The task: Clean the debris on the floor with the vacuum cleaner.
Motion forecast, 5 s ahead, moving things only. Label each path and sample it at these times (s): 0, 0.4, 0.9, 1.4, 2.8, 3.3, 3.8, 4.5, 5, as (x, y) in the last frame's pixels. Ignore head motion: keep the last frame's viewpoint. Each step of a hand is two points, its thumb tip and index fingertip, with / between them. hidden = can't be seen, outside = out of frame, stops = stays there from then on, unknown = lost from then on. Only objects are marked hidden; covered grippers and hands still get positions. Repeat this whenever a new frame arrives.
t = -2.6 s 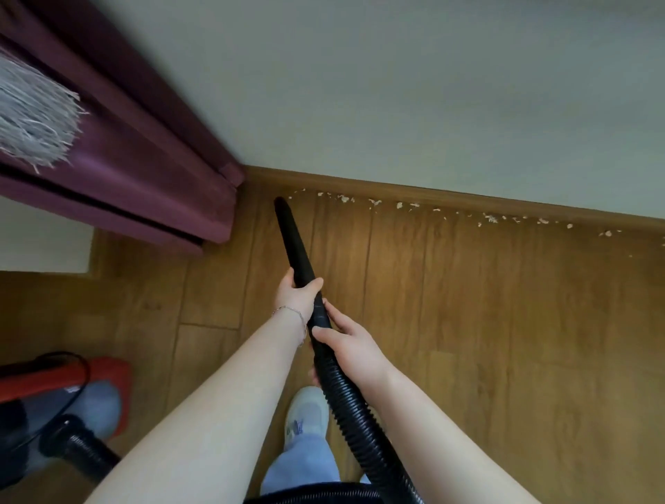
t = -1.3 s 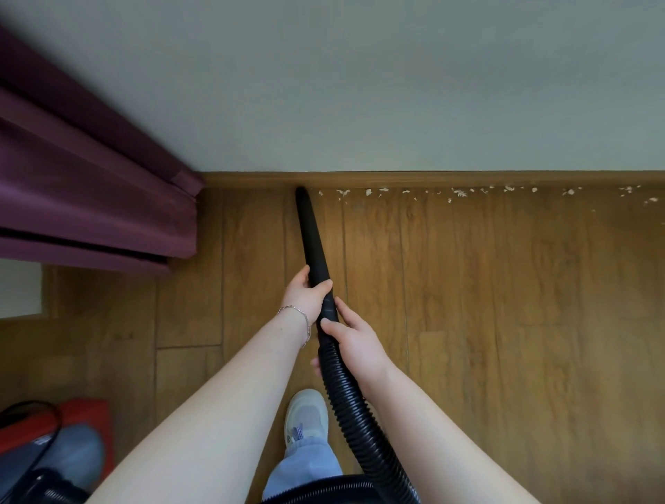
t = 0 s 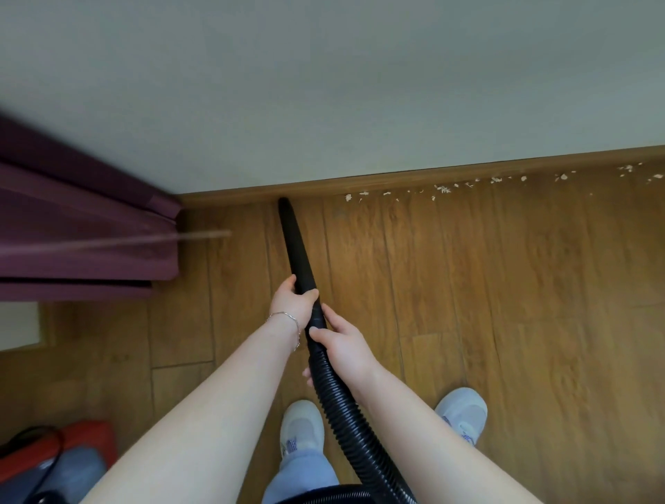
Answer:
black vacuum hose with nozzle: (310, 299) (344, 295) (403, 298) (417, 296) (485, 292) (523, 281) (539, 275) (560, 263) (574, 251)
left hand: (315, 289)/(295, 272) (350, 289)/(328, 269) (410, 292)/(386, 269) (424, 289)/(399, 266) (495, 286)/(468, 258) (525, 280)/(500, 260) (546, 280)/(517, 255) (570, 266)/(544, 245) (579, 258)/(558, 237)
right hand: (308, 332)/(321, 300) (344, 331)/(351, 301) (405, 334)/(408, 305) (421, 330)/(422, 303) (483, 331)/(488, 305) (528, 325)/(524, 300) (546, 314)/(539, 296) (559, 293)/(554, 283) (570, 278)/(564, 264)

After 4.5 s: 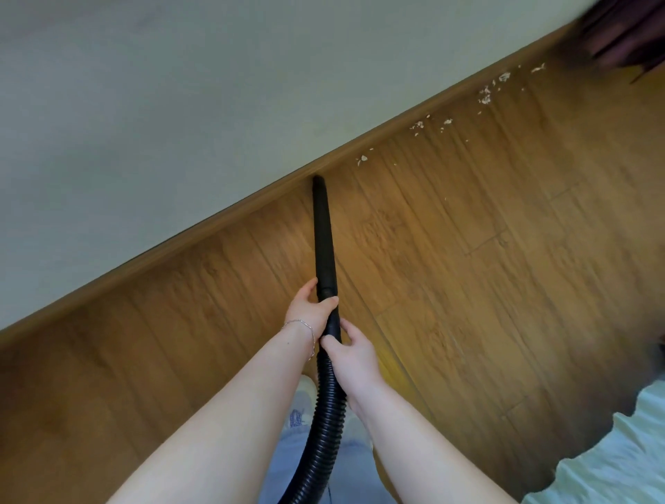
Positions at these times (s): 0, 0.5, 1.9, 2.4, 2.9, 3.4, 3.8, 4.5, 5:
black vacuum hose with nozzle: (327, 293) (339, 272) (430, 279) (443, 273) (451, 214) (468, 189) (480, 179) (491, 190) (512, 179)
left hand: (334, 294)/(317, 273) (344, 279)/(330, 256) (435, 289)/(419, 266) (449, 281)/(431, 260) (456, 217)/(434, 200) (474, 192)/(452, 179) (485, 182)/(463, 169) (494, 199)/(469, 183) (515, 186)/(492, 172)
right hand: (320, 338)/(331, 313) (329, 313)/(335, 290) (417, 318)/(416, 293) (433, 308)/(429, 286) (451, 245)/(443, 225) (468, 216)/(458, 202) (477, 203)/(469, 190) (491, 220)/(488, 199) (509, 202)/(512, 184)

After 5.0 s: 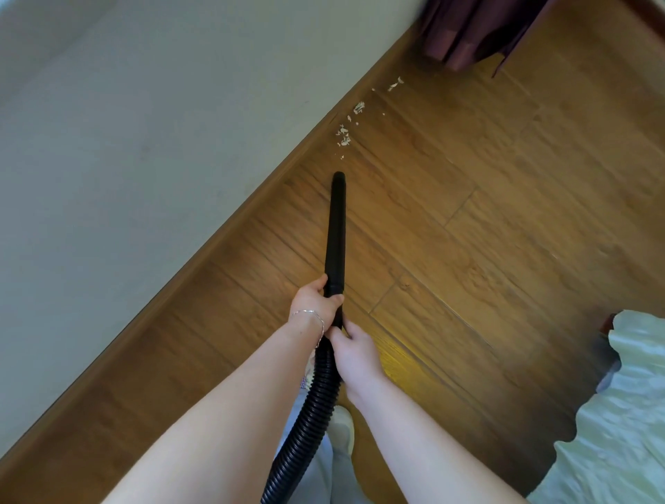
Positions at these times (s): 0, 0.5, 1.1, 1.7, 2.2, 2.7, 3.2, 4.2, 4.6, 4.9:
black vacuum hose with nozzle: (334, 289) (342, 237) (358, 213) (403, 168) (427, 184) (419, 162) (445, 134) (459, 152) (435, 220) (406, 294)
left hand: (340, 294)/(324, 272) (347, 242)/(331, 226) (362, 219)/(345, 204) (407, 175)/(385, 164) (435, 188)/(410, 176) (426, 166)/(404, 156) (451, 135)/(427, 126) (466, 159)/(437, 153) (448, 224)/(421, 226) (427, 296)/(401, 289)
right hand: (327, 327)/(324, 307) (331, 270)/(324, 257) (353, 245)/(344, 238) (402, 197)/(396, 187) (432, 217)/(421, 199) (421, 189)/(411, 179) (447, 161)/(443, 147) (472, 182)/(469, 163) (476, 252)/(454, 231) (469, 342)/(435, 299)

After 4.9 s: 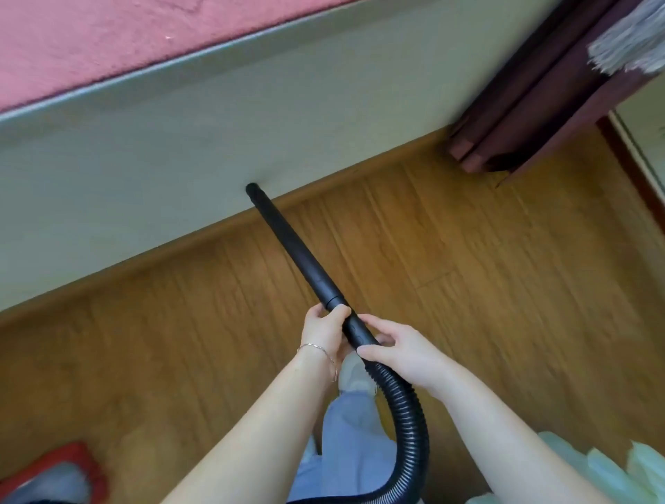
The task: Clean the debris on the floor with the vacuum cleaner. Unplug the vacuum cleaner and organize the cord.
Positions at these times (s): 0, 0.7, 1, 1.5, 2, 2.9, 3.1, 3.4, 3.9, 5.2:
black vacuum hose with nozzle: (334, 301) (169, 377) (84, 440) outside outside (1, 484) (13, 494) (18, 486) outside (72, 413)
left hand: (348, 310)/(337, 302) outside/(17, 449) outside outside outside outside outside outside outside outside
right hand: (357, 347)/(350, 311) outside outside outside outside outside outside outside outside outside

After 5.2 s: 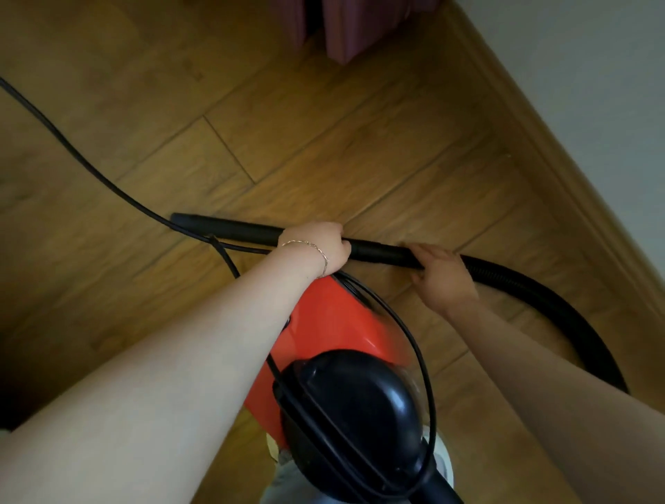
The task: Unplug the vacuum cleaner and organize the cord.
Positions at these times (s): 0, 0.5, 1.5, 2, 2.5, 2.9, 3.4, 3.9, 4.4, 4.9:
black vacuum hose with nozzle: (364, 250) (431, 252) stops

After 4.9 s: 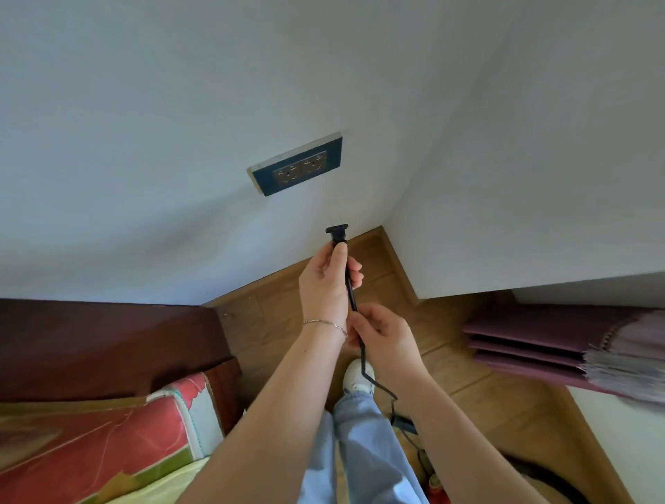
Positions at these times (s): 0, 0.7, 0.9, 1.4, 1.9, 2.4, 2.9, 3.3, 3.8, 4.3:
black power cord with plug: (362, 348) outside outside outside outside outside outside outside outside outside
left hand: (341, 244)/(356, 245) (502, 422)/(514, 435) (570, 496)/outside outside outside outside (484, 483)/(484, 476) outside outside outside
right hand: (352, 314)/(344, 316) (471, 484)/(465, 484) outside outside outside outside outside outside outside outside

